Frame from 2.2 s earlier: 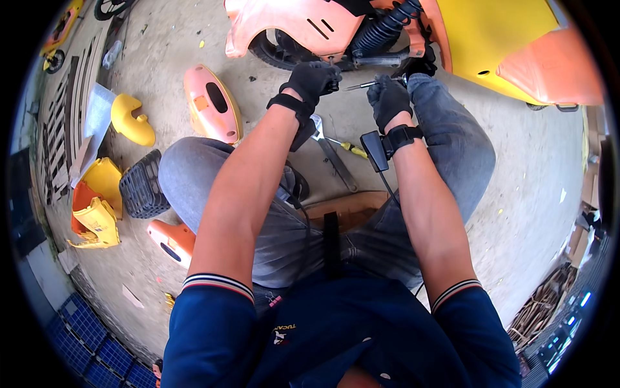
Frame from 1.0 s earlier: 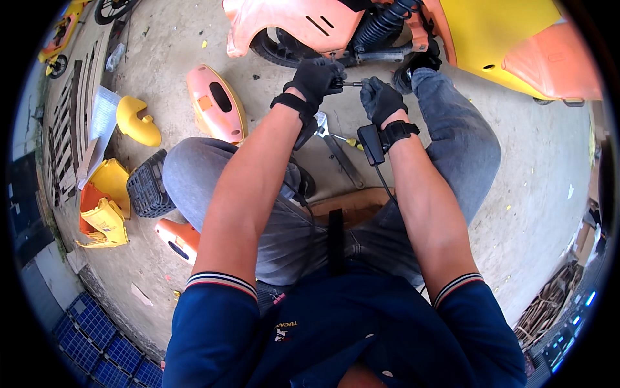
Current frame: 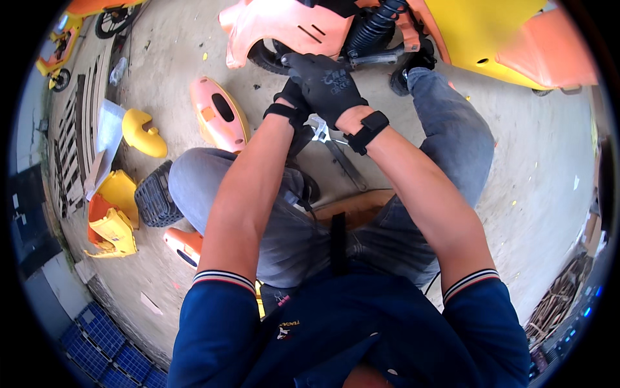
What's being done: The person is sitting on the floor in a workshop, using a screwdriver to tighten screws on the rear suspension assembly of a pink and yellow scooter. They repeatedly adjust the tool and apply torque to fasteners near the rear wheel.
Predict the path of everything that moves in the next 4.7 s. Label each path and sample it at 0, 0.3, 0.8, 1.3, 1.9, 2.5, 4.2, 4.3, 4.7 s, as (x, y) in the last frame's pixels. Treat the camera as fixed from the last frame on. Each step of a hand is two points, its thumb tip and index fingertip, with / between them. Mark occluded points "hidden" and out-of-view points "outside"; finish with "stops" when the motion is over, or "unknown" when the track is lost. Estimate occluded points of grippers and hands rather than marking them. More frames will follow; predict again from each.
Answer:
slim metal screwdriver: (354, 67) (348, 59) (355, 92) (345, 102) (340, 105) (353, 94) (354, 75) (361, 77) (374, 80)
left hand: (330, 76)/(334, 72) (328, 72)/(332, 71) (327, 72)/(334, 70) (330, 77)/(336, 74) (328, 70)/(333, 70) (330, 83)/(334, 73) (332, 89)/(334, 79) (319, 63)/(325, 63) (333, 84)/(338, 75)
right hand: (301, 74)/(292, 62) (363, 45)/(361, 34) (360, 103)/(366, 102) (345, 109)/(352, 116) (338, 111)/(344, 118) (353, 102)/(362, 104) (371, 65)/(365, 60) (301, 69)/(297, 60) (391, 75)/(385, 73)

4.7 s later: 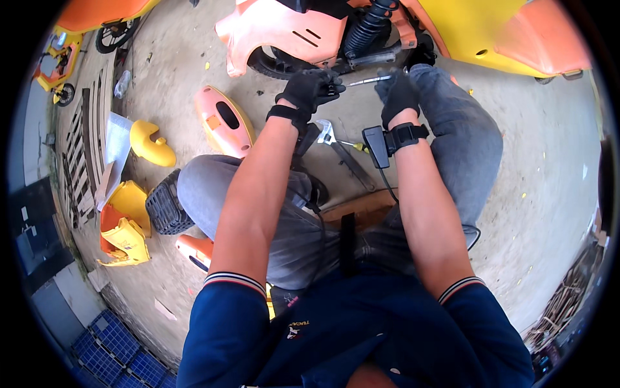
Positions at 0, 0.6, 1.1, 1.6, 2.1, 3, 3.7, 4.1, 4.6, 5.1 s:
slim metal screwdriver: (373, 80) (344, 105) (334, 108) (353, 94) (350, 99) (344, 106) (345, 102) (356, 97) (372, 90) (343, 105)
left hand: (332, 87)/(337, 77) (328, 92)/(333, 80) (330, 79)/(336, 78) (329, 90)/(336, 79) (325, 87)/(332, 78) (327, 80)/(333, 77) (327, 73)/(333, 73) (325, 79)/(331, 76) (329, 87)/(333, 80) (326, 80)/(332, 77)
right hand: (389, 74)/(383, 71) (342, 114)/(350, 122) (330, 117)/(333, 128) (359, 99)/(361, 101) (310, 64)/(304, 55) (344, 115)/(352, 123) (342, 110)/(351, 118) (320, 69)/(316, 68) (388, 89)/(385, 89) (344, 115)/(349, 127)

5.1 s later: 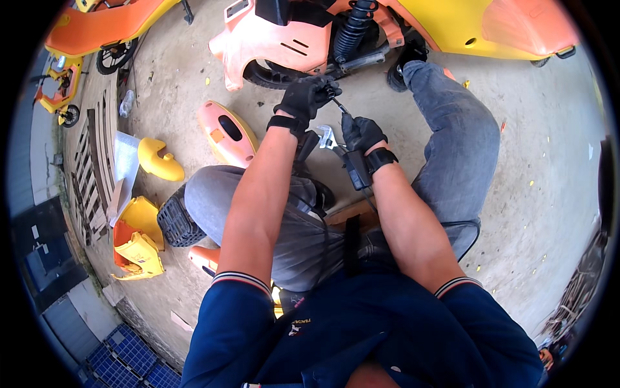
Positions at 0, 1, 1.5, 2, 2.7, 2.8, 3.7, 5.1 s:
slim metal screwdriver: (343, 109) (351, 99) (355, 94) (355, 93) (355, 78) (352, 82) (335, 106) (350, 101)
right hand: (344, 119)/(351, 130) (316, 74)/(312, 70) (374, 85)/(369, 86) (362, 87)/(355, 88) (340, 84)/(338, 82) (327, 86)/(324, 84) (334, 113)/(340, 115) (357, 102)/(356, 105)

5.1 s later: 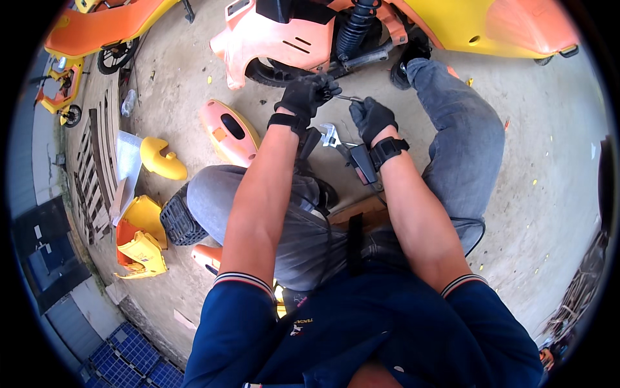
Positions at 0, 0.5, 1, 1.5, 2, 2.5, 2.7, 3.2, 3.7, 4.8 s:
slim metal screwdriver: (354, 99) (343, 108) (340, 109) (326, 109) (331, 107) (324, 108) (330, 106) (348, 97) hidden (336, 108)
left hand: (332, 93)/(334, 80) (330, 95)/(334, 79) (330, 93)/(335, 80) (323, 78)/(331, 77) (325, 78)/(333, 79) (324, 78)/(330, 77) (328, 86)/(333, 82) (333, 95)/(339, 85) (318, 92)/(323, 87) (331, 94)/(337, 81)
right hand: (361, 100)/(359, 103) (342, 115)/(351, 119) (339, 116)/(348, 121) (324, 113)/(330, 122) (330, 111)/(332, 121) (323, 110)/(324, 123) (328, 109)/(330, 117) (351, 100)/(355, 103) (317, 88)/(310, 79) (335, 117)/(340, 125)

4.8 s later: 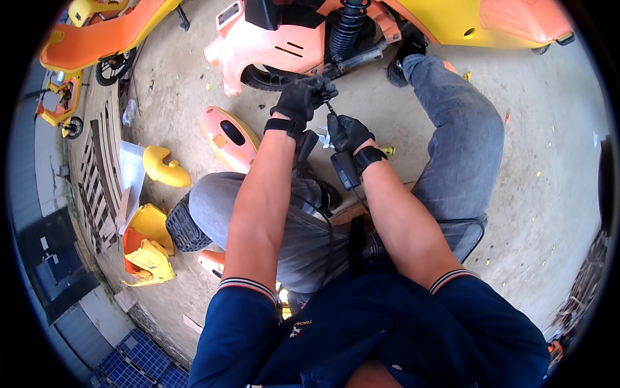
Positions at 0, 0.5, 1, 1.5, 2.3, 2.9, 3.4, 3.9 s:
slim metal screwdriver: (332, 111) (350, 79) (369, 79) (341, 111) (333, 112) (327, 109) (338, 80) (372, 77)
left hand: (326, 97)/(331, 83) (325, 95)/(328, 85) (322, 83)/(326, 81) (317, 80)/(324, 80) (320, 81)/(325, 81) (320, 82)/(325, 82) (325, 92)/(327, 89) (327, 91)/(327, 83)
right hand: (332, 120)/(337, 127) (357, 75)/(354, 71) (389, 66)/(379, 65) (341, 119)/(350, 127) (333, 120)/(338, 133) (328, 117)/(333, 127) (341, 78)/(338, 68) (382, 74)/(383, 71)

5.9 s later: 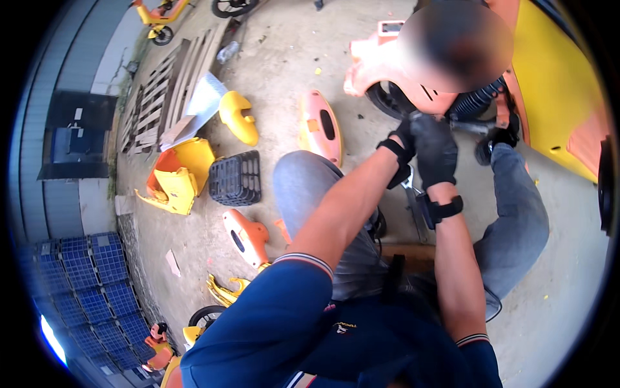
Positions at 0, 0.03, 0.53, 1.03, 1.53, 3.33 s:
slim metal screwdriver: hidden hidden (444, 162) (427, 160) (419, 158) (452, 158)
dark socket wrench: hidden hidden (422, 134) (426, 137) (422, 136) (431, 155)
left hand: (430, 120)/(435, 119) (426, 116)/(432, 116) (426, 131)/(428, 133) (427, 143)/(434, 134) (423, 125)/(428, 128) (431, 144)/(435, 145)
right hand: (427, 124)/(427, 116) (418, 124)/(418, 116) (453, 164)/(453, 167) (424, 167)/(424, 177) (414, 163)/(413, 170) (473, 151)/(469, 148)

